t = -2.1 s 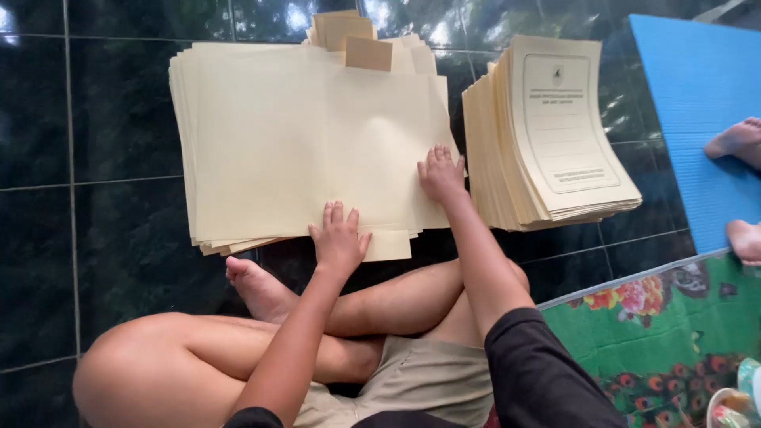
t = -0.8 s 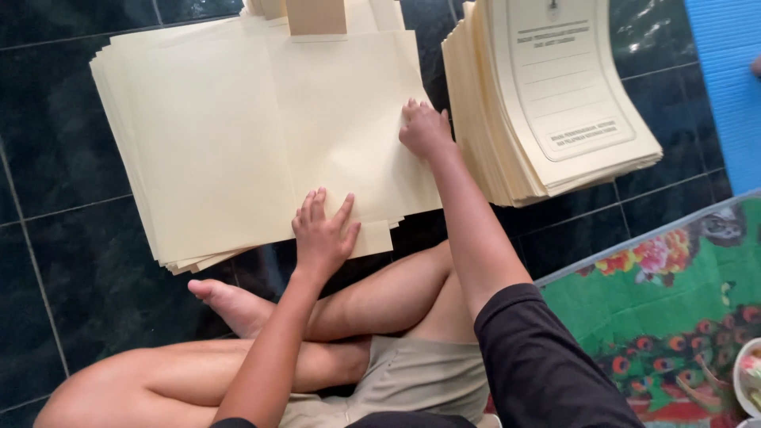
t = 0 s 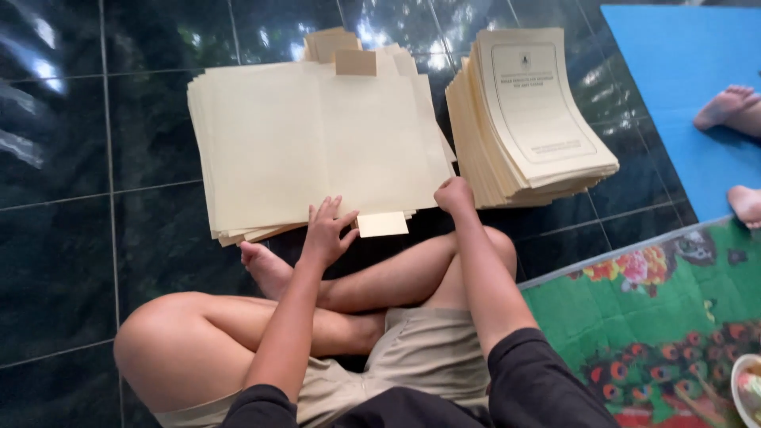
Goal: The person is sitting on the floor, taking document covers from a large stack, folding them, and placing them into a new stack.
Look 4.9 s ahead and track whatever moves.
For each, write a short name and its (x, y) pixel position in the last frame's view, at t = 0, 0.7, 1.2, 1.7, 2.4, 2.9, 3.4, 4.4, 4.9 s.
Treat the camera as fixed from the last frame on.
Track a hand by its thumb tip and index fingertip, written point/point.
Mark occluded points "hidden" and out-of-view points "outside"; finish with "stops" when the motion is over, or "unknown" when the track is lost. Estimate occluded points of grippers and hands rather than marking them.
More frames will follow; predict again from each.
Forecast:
cream paper folder: (323, 149) (306, 151) (267, 148) stops
cream paper folder: (541, 107) (541, 107) (541, 107) (527, 126) (383, 113) (347, 142) (349, 151) (338, 133) (296, 159)
left hand: (358, 232)/(358, 213) (367, 234)/(365, 210) (466, 173)/(460, 164) (521, 174)/(505, 178) (353, 186)/(347, 174) (306, 207)/(296, 193) (348, 245)/(304, 195) (360, 245)/(354, 229) (340, 235)/(331, 207)
right hand: (445, 196)/(440, 192) (424, 174)/(432, 165) (534, 148)/(548, 146) (563, 160)/(568, 161) (452, 155)/(470, 148) (385, 180)/(401, 151) (375, 174)/(383, 165) (344, 224)/(350, 229) (356, 201)/(345, 192)

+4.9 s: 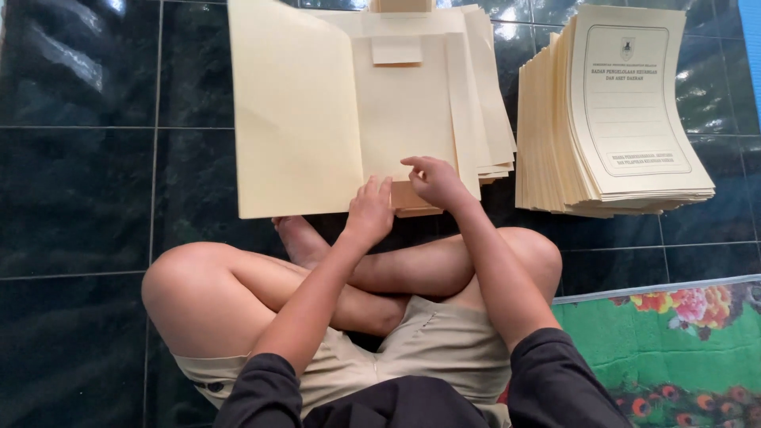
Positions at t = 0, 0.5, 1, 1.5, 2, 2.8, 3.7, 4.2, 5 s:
cream paper folder: (357, 121) (362, 129) (362, 126) (357, 125) (353, 125) (351, 129) (354, 140) (360, 140) (361, 141)
left hand: (392, 208)/(387, 178) (394, 199)/(389, 193) (397, 214)/(394, 180) (408, 206)/(389, 177) (454, 187)/(458, 147) (462, 189)/(461, 153) (414, 154)/(401, 128) (410, 152)/(397, 120) (409, 154)/(396, 127)
right hand: (414, 176)/(403, 164) (415, 227)/(416, 209) (416, 214)/(421, 206) (422, 169)/(450, 156) (477, 166)/(468, 152) (468, 110)/(458, 90) (439, 109)/(430, 85) (389, 82)/(402, 58) (368, 77)/(379, 66)

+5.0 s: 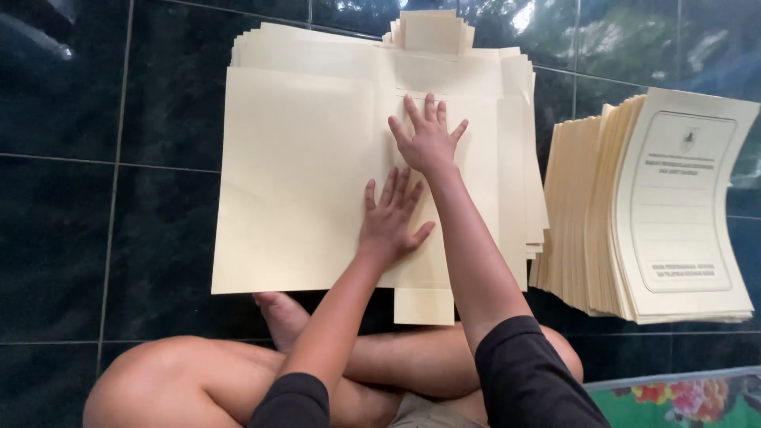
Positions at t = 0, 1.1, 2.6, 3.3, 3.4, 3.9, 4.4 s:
cream paper folder: (373, 184) (367, 160) (331, 141) stops
cream paper folder: (687, 204) (687, 204) (679, 216) (480, 116) (450, 124) (436, 161) (412, 150)
left hand: (432, 224)/(420, 183) (384, 274)/(401, 253) (653, 292)/(607, 296) (434, 227)/(431, 212) (408, 235)/(401, 213) (395, 289)/(385, 249) (405, 285)/(377, 247)
right hand: (393, 118)/(407, 98) (515, 249)/(519, 224) (748, 328)/outside (559, 235)/(591, 222) (526, 231)/(560, 212) (484, 228)/(509, 211) (489, 242)/(451, 219)

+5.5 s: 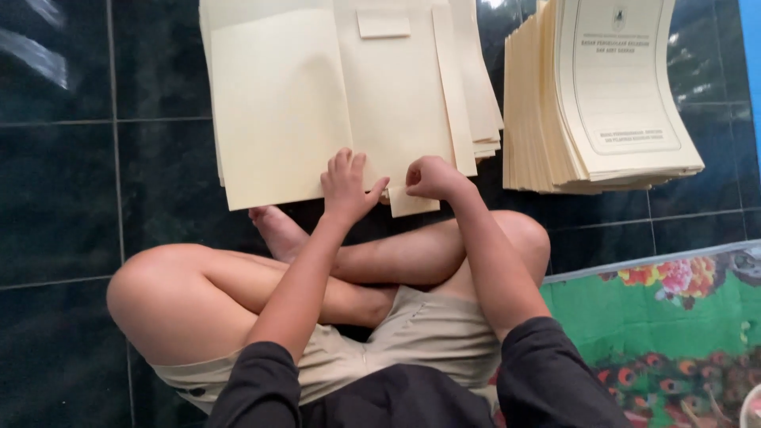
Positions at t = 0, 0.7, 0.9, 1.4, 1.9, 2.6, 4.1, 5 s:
cream paper folder: (348, 101) (342, 99) (341, 102) (341, 103) (349, 101) (347, 106) (340, 106) (344, 119)
left hand: (386, 180)/(362, 156) (391, 196)/(369, 151) (389, 194)/(368, 150) (396, 188)/(365, 150) (412, 185)/(414, 142) (419, 187)/(425, 158) (439, 176)/(432, 131) (418, 149)/(406, 118)
right hand: (411, 192)/(412, 188) (401, 194)/(409, 177) (399, 193)/(409, 175) (431, 138)/(455, 129) (445, 138)/(466, 131) (457, 131)/(476, 125) (438, 66)/(442, 46) (409, 90)/(412, 69)

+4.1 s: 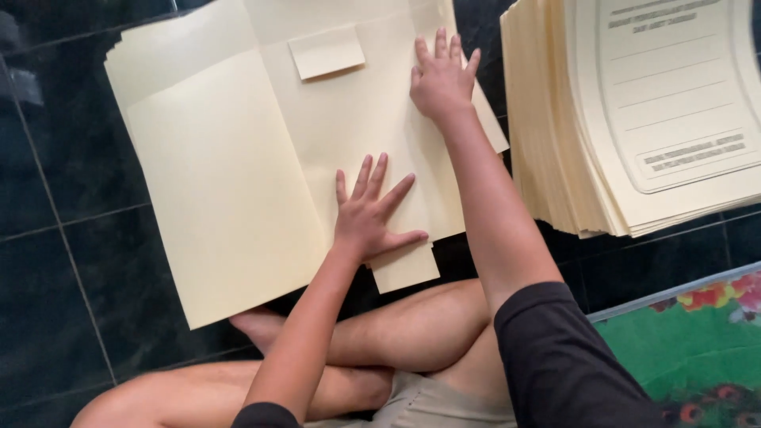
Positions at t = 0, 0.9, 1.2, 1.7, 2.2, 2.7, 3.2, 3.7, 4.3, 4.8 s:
cream paper folder: (291, 155) (315, 157) (322, 154) (347, 142) (341, 151) (321, 171) (304, 153) (309, 124) (298, 105) (287, 106)
left hand: (426, 239)/(413, 177) (394, 212)/(376, 167) (340, 206)/(315, 162) (336, 198)/(313, 152) (337, 201)/(314, 154) (341, 198)/(315, 152) (333, 195)/(311, 153) (340, 299)/(322, 243) (316, 261)/(320, 235) (320, 250)/(317, 226)
right hand: (418, 69)/(422, 37) (379, 118)/(381, 85) (372, 137)/(358, 102) (310, 90)/(337, 62) (277, 77)/(300, 40) (285, 86)/(342, 35) (314, 136)/(359, 90) (390, 214)/(410, 182) (430, 202)/(472, 178) (415, 229)/(453, 198)

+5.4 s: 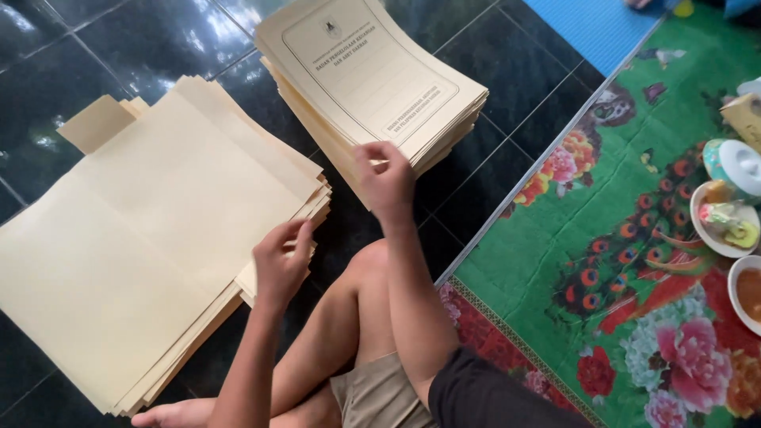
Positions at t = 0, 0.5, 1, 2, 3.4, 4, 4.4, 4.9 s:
cream paper folder: (371, 74) (379, 79) (347, 96) (219, 209) (150, 240) (132, 270) (132, 269) (155, 258)
left hand: (312, 226)/(310, 219) (381, 152)/(370, 177) (310, 189)/(310, 172) (204, 311)/(193, 296) (230, 315)/(190, 310) (209, 311)/(187, 305) (198, 309)/(179, 300) (247, 309)/(183, 297)
right hand: (356, 152)/(360, 152) (444, 115)/(418, 122) (365, 113)/(368, 115) (268, 229)/(278, 200) (226, 298)/(217, 270) (252, 299)/(243, 285) (245, 339)/(243, 322) (257, 293)/(258, 275)

